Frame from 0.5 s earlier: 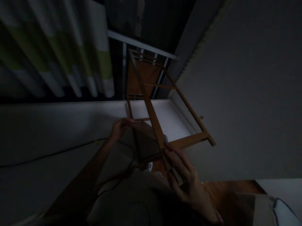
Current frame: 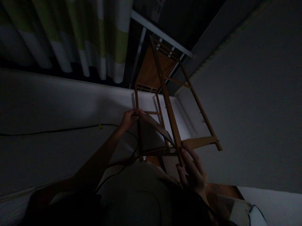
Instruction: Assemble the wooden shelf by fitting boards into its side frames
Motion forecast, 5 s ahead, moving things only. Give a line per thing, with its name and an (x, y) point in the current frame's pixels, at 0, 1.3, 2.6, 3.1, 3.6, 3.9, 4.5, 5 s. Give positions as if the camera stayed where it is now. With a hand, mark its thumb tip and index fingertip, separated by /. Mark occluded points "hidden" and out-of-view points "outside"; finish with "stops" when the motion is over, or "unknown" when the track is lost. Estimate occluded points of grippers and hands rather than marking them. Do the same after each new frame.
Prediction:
flat wooden shelf board: (154, 130) (153, 129) (154, 125) stops
partly assembled wooden shelf frame: (169, 105) (170, 106) (166, 105) (165, 103) (164, 104) (165, 103) (163, 104) (166, 107)
right hand: (179, 165)/(183, 152) (185, 166)/(188, 156) (203, 164)/(205, 156) (218, 138)/(212, 142) (221, 137)/(216, 144) (222, 137)/(217, 141) (219, 138)/(214, 143) (190, 169)/(183, 154)

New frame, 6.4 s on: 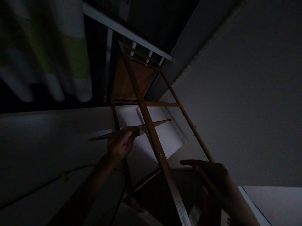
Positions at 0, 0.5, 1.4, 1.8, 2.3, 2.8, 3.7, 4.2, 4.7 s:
flat wooden shelf board: (132, 129) (127, 135) (135, 136) (141, 138) (145, 138) (145, 138) (148, 140) stops
partly assembled wooden shelf frame: (150, 126) (154, 122) (156, 120) (157, 120) (154, 121) (157, 124) stops
left hand: (134, 134)/(138, 132) (136, 151)/(140, 142) (147, 157)/(155, 153) (151, 157)/(158, 154) (152, 159)/(154, 148) (153, 158)/(155, 148) (154, 161)/(156, 150) (154, 160)/(157, 151) (153, 158)/(156, 153)
right hand: (193, 169)/(182, 166) (158, 153)/(161, 165) (158, 153)/(162, 163) (158, 153)/(166, 163) (160, 152)/(166, 164) (197, 134)/(197, 132) (195, 133)/(196, 140) stops

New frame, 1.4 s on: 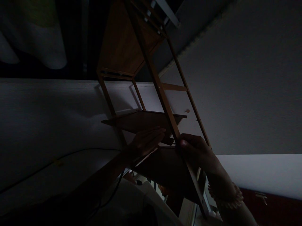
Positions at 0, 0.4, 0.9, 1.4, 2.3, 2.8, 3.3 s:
flat wooden shelf board: (144, 121) (150, 124) (155, 124) (155, 124) (156, 125) (156, 127) (158, 127)
partly assembled wooden shelf frame: (160, 104) (161, 103) (158, 104) (155, 106) stops
right hand: (178, 142)/(179, 150) (179, 142)/(182, 149) (182, 142)/(182, 150) (201, 120)/(199, 118) (199, 120)/(197, 125) stops

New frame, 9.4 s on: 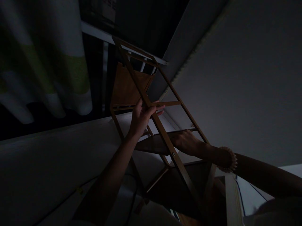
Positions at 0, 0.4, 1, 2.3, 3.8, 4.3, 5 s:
flat wooden shelf board: (160, 143) (156, 138) (154, 138) (155, 142) (157, 147) (158, 147) (160, 148)
partly assembled wooden shelf frame: (158, 123) (152, 119) (150, 119) (148, 120) (150, 120) (151, 120) (155, 122)
left hand: (158, 107)/(152, 98) (151, 104)/(144, 95) (148, 105)/(141, 94) (148, 106)/(142, 97) (148, 105)/(142, 97) (148, 105)/(142, 97) (147, 107)/(144, 99)
right hand: (174, 141)/(172, 142) (169, 136)/(165, 136) (167, 135)/(166, 135) (168, 138)/(169, 140) (168, 140)/(172, 143) (168, 140)/(171, 142) (170, 138)/(174, 142)

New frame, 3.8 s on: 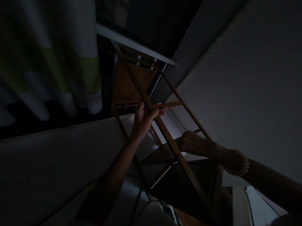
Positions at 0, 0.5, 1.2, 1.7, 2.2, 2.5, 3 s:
flat wooden shelf board: (165, 153) (167, 152) (168, 154) (165, 156) (174, 153) (179, 153) (184, 157)
partly assembled wooden shelf frame: (159, 123) (160, 124) (164, 125) (161, 134) stops
left hand: (160, 110)/(154, 100) (160, 110)/(154, 100) (159, 111)/(155, 102) (135, 181)/(140, 182) (148, 179)/(148, 172) (157, 168)/(151, 156) (180, 143)/(171, 138)
right hand: (178, 146)/(182, 149) (177, 146)/(180, 148) (179, 144)/(183, 148) (181, 147)/(176, 146) (184, 148)/(178, 145) (188, 146)/(181, 144) (188, 146)/(181, 144)

